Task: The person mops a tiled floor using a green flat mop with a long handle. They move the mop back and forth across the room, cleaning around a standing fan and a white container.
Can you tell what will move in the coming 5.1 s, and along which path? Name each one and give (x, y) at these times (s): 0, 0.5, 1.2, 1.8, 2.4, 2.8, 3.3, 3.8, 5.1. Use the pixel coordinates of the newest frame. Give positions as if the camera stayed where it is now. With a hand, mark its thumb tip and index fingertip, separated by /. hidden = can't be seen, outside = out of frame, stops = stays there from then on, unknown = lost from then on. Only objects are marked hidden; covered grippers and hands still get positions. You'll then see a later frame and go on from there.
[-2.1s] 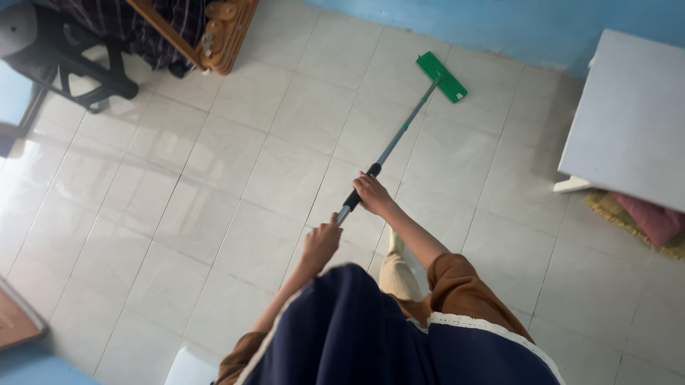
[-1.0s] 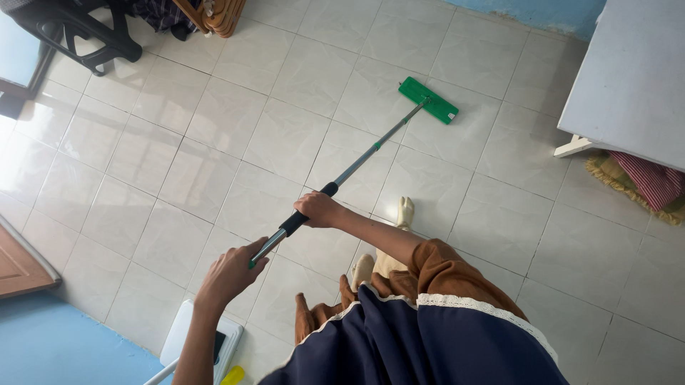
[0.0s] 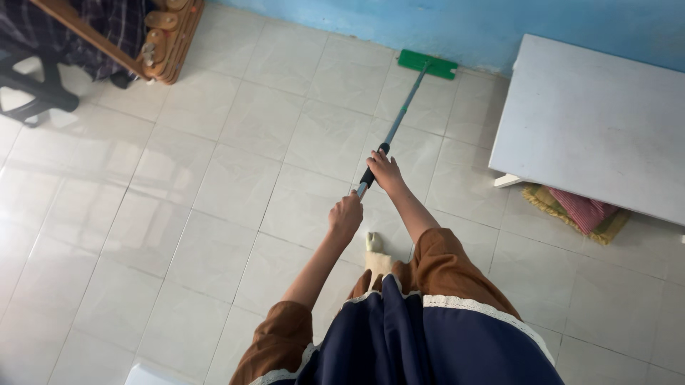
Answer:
green flat mop with long metal handle: (394, 129) (323, 224) (369, 189) (411, 147) (343, 229) (387, 210) (450, 147) (447, 194) outside
left hand: (358, 207)/(354, 199) (238, 346)/(237, 318) (309, 279)/(306, 258) (374, 223)/(367, 218) (246, 328)/(249, 303) (316, 298)/(312, 282) (399, 221)/(391, 214) (400, 282)/(389, 262) (666, 209)/(663, 208)
right hand: (374, 168)/(371, 165) (277, 281)/(281, 274) (335, 233)/(333, 232) (391, 184)/(387, 182) (289, 270)/(297, 264) (337, 243)/(343, 243) (404, 182)/(409, 183) (394, 228)/(400, 230) outside

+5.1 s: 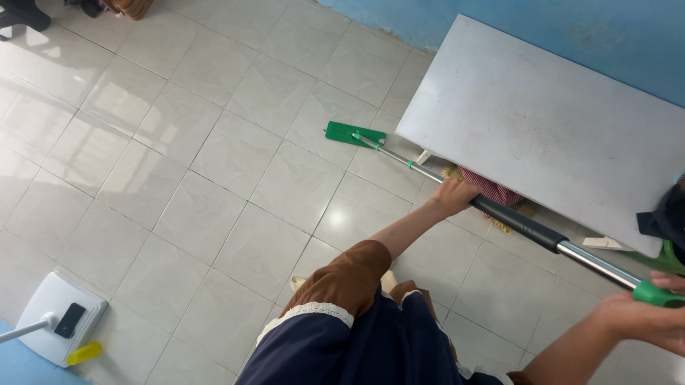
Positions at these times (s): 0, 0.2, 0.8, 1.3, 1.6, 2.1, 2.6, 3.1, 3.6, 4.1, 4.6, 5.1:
green flat mop with long metal handle: (471, 196) (482, 172) (387, 102) (314, 60) (364, 81) (410, 89) (336, 72) (421, 101) (378, 97) (315, 83) (432, 100) (379, 103)
left hand: (474, 198)/(473, 197) (490, 176)/(492, 175) (388, 115)/(392, 110) (338, 96)/(340, 77) (398, 117)/(400, 103) (450, 105)/(455, 94) (378, 107)/(387, 91) (450, 115)/(457, 108) (408, 112)/(412, 104) (350, 105)/(349, 95) (480, 100)/(474, 94) (417, 111)/(417, 106)
right hand: outside/(677, 287) outside/(674, 242) (495, 110)/(493, 128) (369, 89)/(370, 81) (451, 115)/(451, 110) (525, 101)/(513, 90) (413, 99)/(400, 90) (563, 106)/(542, 93) (482, 100)/(469, 91) (399, 93)/(382, 86) (583, 76)/(565, 67) (492, 86)/(480, 79)

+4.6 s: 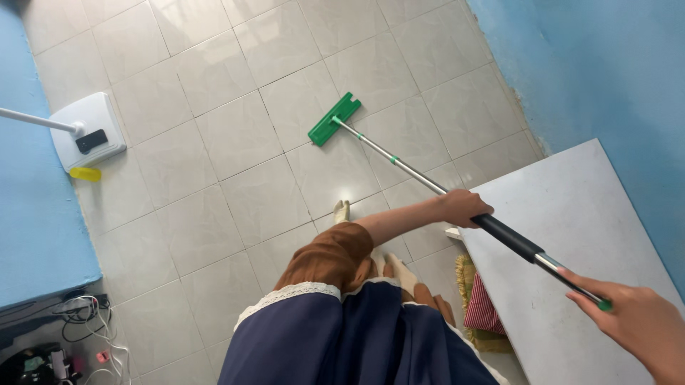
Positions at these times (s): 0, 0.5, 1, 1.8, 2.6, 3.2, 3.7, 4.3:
green flat mop with long metal handle: (439, 190) (399, 149) (324, 81) (415, 174) (273, 79) (359, 146) (300, 121) (238, 86)
left hand: (480, 227)/(482, 217) (432, 182)/(436, 178) (351, 111)/(359, 106) (456, 199)/(460, 192) (308, 117)/(316, 109) (409, 175)/(415, 165) (342, 152)/(349, 145) (282, 124)/(288, 115)
right hand: (571, 302)/(568, 277) (493, 230)/(491, 214) (389, 139)/(385, 122) (552, 251)/(548, 229) (337, 134)/(331, 123) (481, 211)/(471, 188) (379, 173)/(376, 160) (298, 138)/(294, 126)

